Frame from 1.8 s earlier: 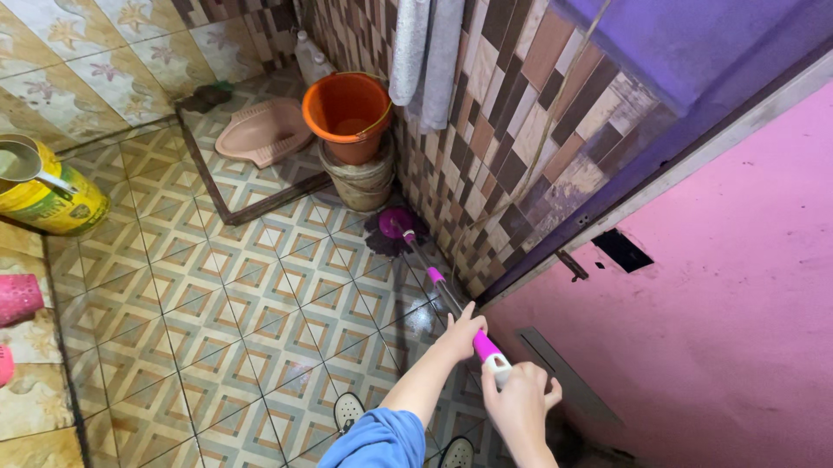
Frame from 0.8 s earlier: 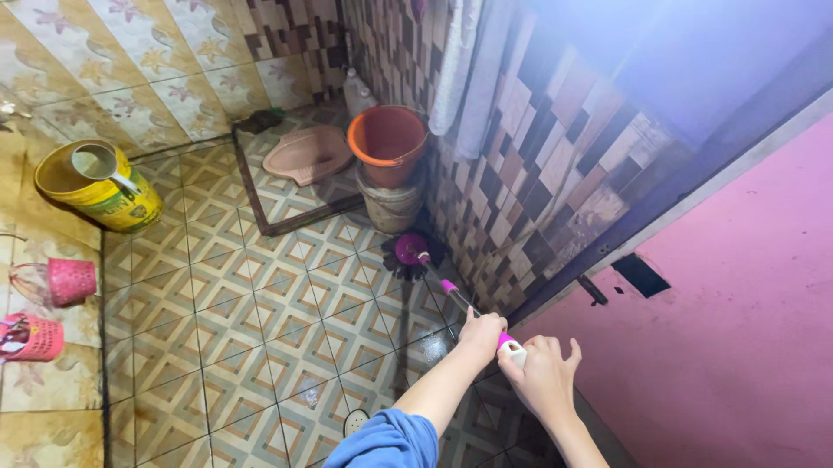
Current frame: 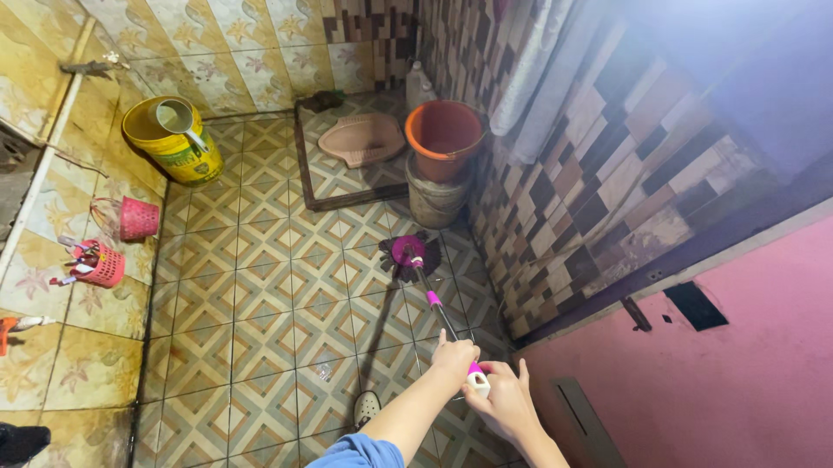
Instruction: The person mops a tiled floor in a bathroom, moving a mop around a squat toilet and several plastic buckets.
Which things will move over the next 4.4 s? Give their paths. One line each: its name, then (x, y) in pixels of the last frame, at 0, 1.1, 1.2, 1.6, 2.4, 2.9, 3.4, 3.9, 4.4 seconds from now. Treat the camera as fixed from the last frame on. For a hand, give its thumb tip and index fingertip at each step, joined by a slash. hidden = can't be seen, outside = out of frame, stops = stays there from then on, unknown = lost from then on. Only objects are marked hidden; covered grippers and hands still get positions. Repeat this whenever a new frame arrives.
magenta spin mop with metal handle: (433, 299) (404, 234) (400, 235) (398, 244) (355, 285) (326, 276) (276, 246) (267, 247) (285, 269)
left hand: (469, 368)/(472, 362) (439, 293)/(444, 292) (434, 298)/(437, 297) (439, 295)/(443, 297) (413, 320)/(416, 320) (382, 327)/(386, 321) (330, 295)/(335, 291) (325, 294)/(330, 293) (351, 309)/(357, 307)
right hand: (464, 392)/(476, 386) (427, 306)/(439, 306) (422, 311)/(430, 308) (433, 313)/(443, 311) (419, 346)/(428, 337) (383, 349)/(391, 331) (312, 308)/(323, 294) (305, 312)/(315, 299) (342, 331)/(351, 314)

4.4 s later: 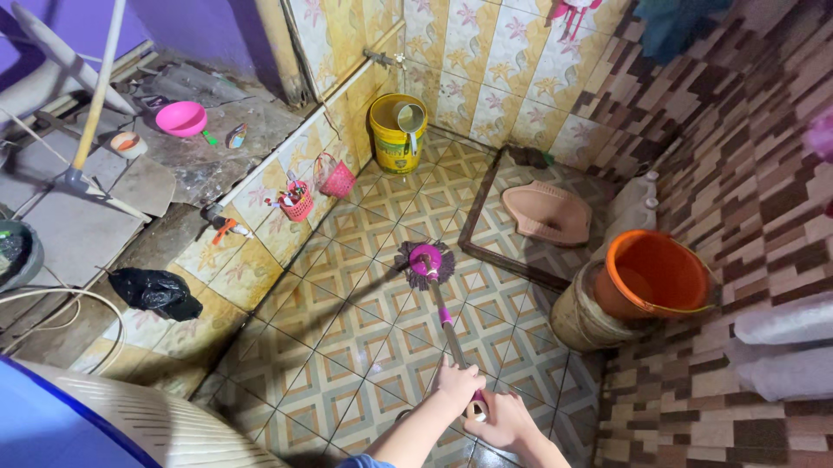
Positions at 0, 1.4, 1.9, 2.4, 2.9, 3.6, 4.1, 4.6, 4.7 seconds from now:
magenta spin mop with metal handle: (445, 316) (405, 231) (389, 223) (386, 258) (382, 297) (359, 244) (348, 211) (355, 235) (353, 242)
left hand: (471, 389)/(476, 390) (429, 276)/(429, 282) (414, 265)/(412, 273) (421, 298)/(417, 310) (425, 345)/(420, 349) (398, 292)/(395, 301) (387, 248)/(384, 260) (395, 286)/(393, 284) (395, 280)/(401, 283)
right hand: (469, 423)/(482, 409) (418, 301)/(433, 303) (397, 288)/(412, 290) (403, 336)/(419, 330) (412, 387)/(430, 378) (386, 317)/(397, 313) (372, 271)/(381, 267) (383, 298)/(393, 293) (384, 314)/(397, 300)

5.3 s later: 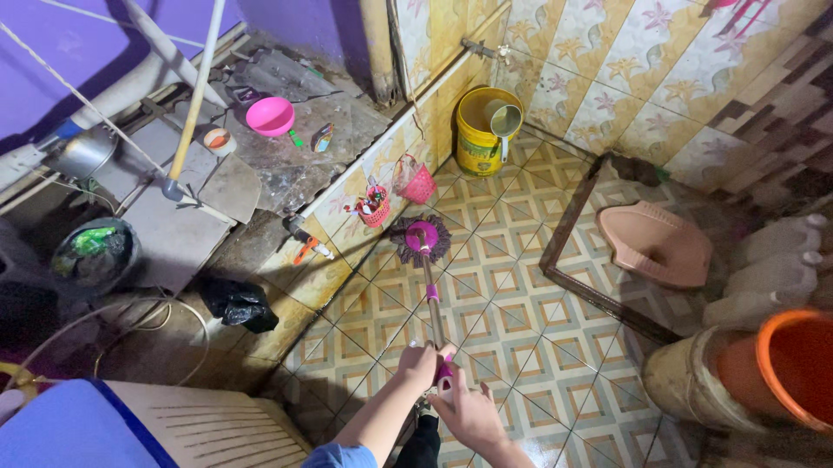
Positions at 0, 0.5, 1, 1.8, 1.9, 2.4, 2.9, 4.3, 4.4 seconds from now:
magenta spin mop with metal handle: (432, 292) (421, 238) (425, 218) (463, 257) (464, 266) (475, 286) (471, 264) (482, 209) (488, 221)
left hand: (441, 362)/(451, 353) (413, 300)/(422, 292) (422, 272)/(434, 260) (495, 335)/(507, 299) (506, 302)/(501, 318) (504, 344)/(503, 341) (509, 321)/(502, 318) (484, 314)/(487, 275) (491, 322)/(492, 281)
right hand: (433, 400)/(453, 364) (400, 315)/(424, 296) (408, 285)/(429, 267) (491, 334)/(503, 313) (491, 342)/(503, 320) (498, 376)/(512, 342) (491, 325)/(507, 309) (522, 263)/(533, 251) (528, 281)/(540, 268)

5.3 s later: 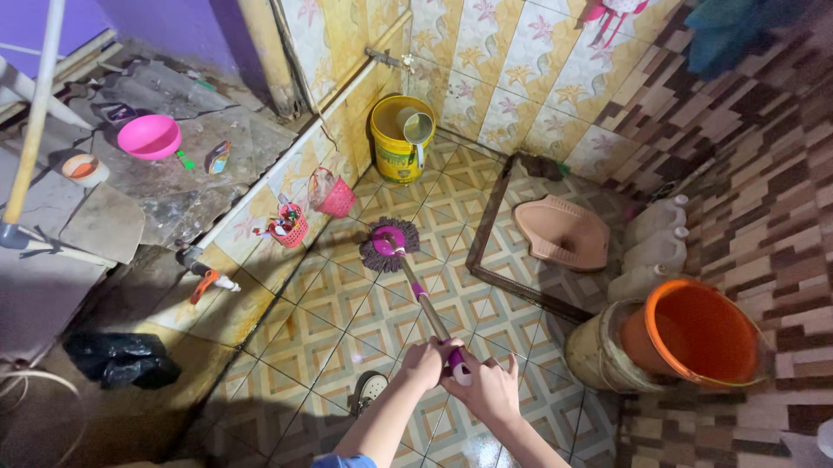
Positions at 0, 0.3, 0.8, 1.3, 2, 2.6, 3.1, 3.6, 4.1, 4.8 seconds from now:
magenta spin mop with metal handle: (418, 290) (402, 249) (396, 202) (436, 251) (464, 329) (435, 260) (423, 217) (434, 245) (458, 316) (453, 294)
left hand: (455, 353)/(451, 349) (435, 315)/(442, 302) (424, 271)/(433, 256) (471, 329)/(476, 312) (502, 403)/(495, 419) (447, 347)/(451, 332) (428, 299)/(446, 276) (448, 330)/(471, 317) (486, 410)/(499, 403) (470, 392)/(485, 386)
right hand: (442, 383)/(458, 347) (421, 326)/(440, 296) (421, 265)/(435, 248) (479, 329)/(489, 305) (492, 461)/(518, 423) (442, 363)/(468, 333) (430, 296)/(450, 273) (460, 334)/(476, 313) (500, 440)/(517, 404) (474, 414)/(497, 376)

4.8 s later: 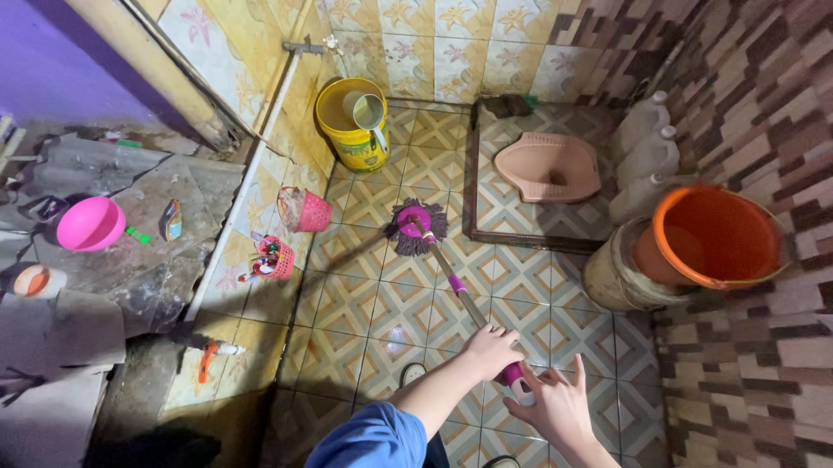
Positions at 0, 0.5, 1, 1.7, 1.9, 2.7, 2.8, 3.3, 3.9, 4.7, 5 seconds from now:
magenta spin mop with metal handle: (456, 283) (413, 206) (423, 217) (519, 311) (523, 330) (475, 250) (465, 229) (462, 197) (488, 248) (491, 285) (484, 261)
left hand: (501, 373)/(515, 363) (444, 278)/(455, 270) (473, 277)/(465, 276) (593, 387)/(589, 367) (577, 427)/(589, 422) (517, 329)/(514, 314) (503, 299)/(502, 287) (502, 252)/(499, 243) (535, 315)/(525, 294) (532, 362)/(530, 341) (526, 338)/(524, 328)
right hand: (507, 404)/(521, 358) (434, 291)/(451, 259) (465, 299)/(473, 275) (605, 442)/(620, 414) outside/(618, 445) (505, 347)/(520, 327) (486, 314)/(498, 302) (480, 268)/(493, 241) (522, 340)/(534, 310) (521, 402)/(541, 372) (511, 372)/(529, 342)

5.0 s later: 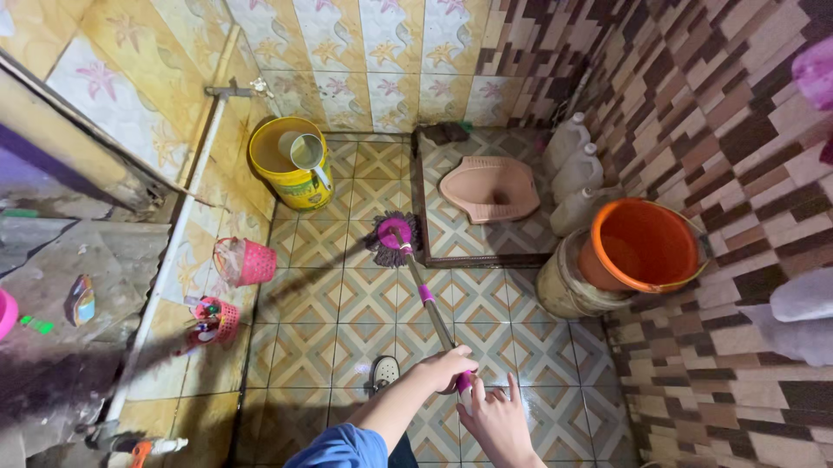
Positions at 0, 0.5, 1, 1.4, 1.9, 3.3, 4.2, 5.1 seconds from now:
magenta spin mop with metal handle: (426, 294) (398, 220) (391, 208) (401, 234) (431, 293) (396, 228) (397, 235) (424, 292)
left hand: (476, 366)/(474, 354) (440, 279)/(442, 280) (430, 269)/(422, 255) (443, 292)/(433, 283) (478, 364)/(483, 360) (428, 302)/(437, 295) (435, 298)/(438, 295) (453, 363)/(468, 338)
right hand: (461, 408)/(476, 373) (418, 302)/(432, 280) (412, 288)/(420, 258) (427, 318)/(435, 292) (485, 406)/(484, 366) (422, 316)/(426, 279) (431, 326)/(433, 289) (483, 393)/(482, 355)

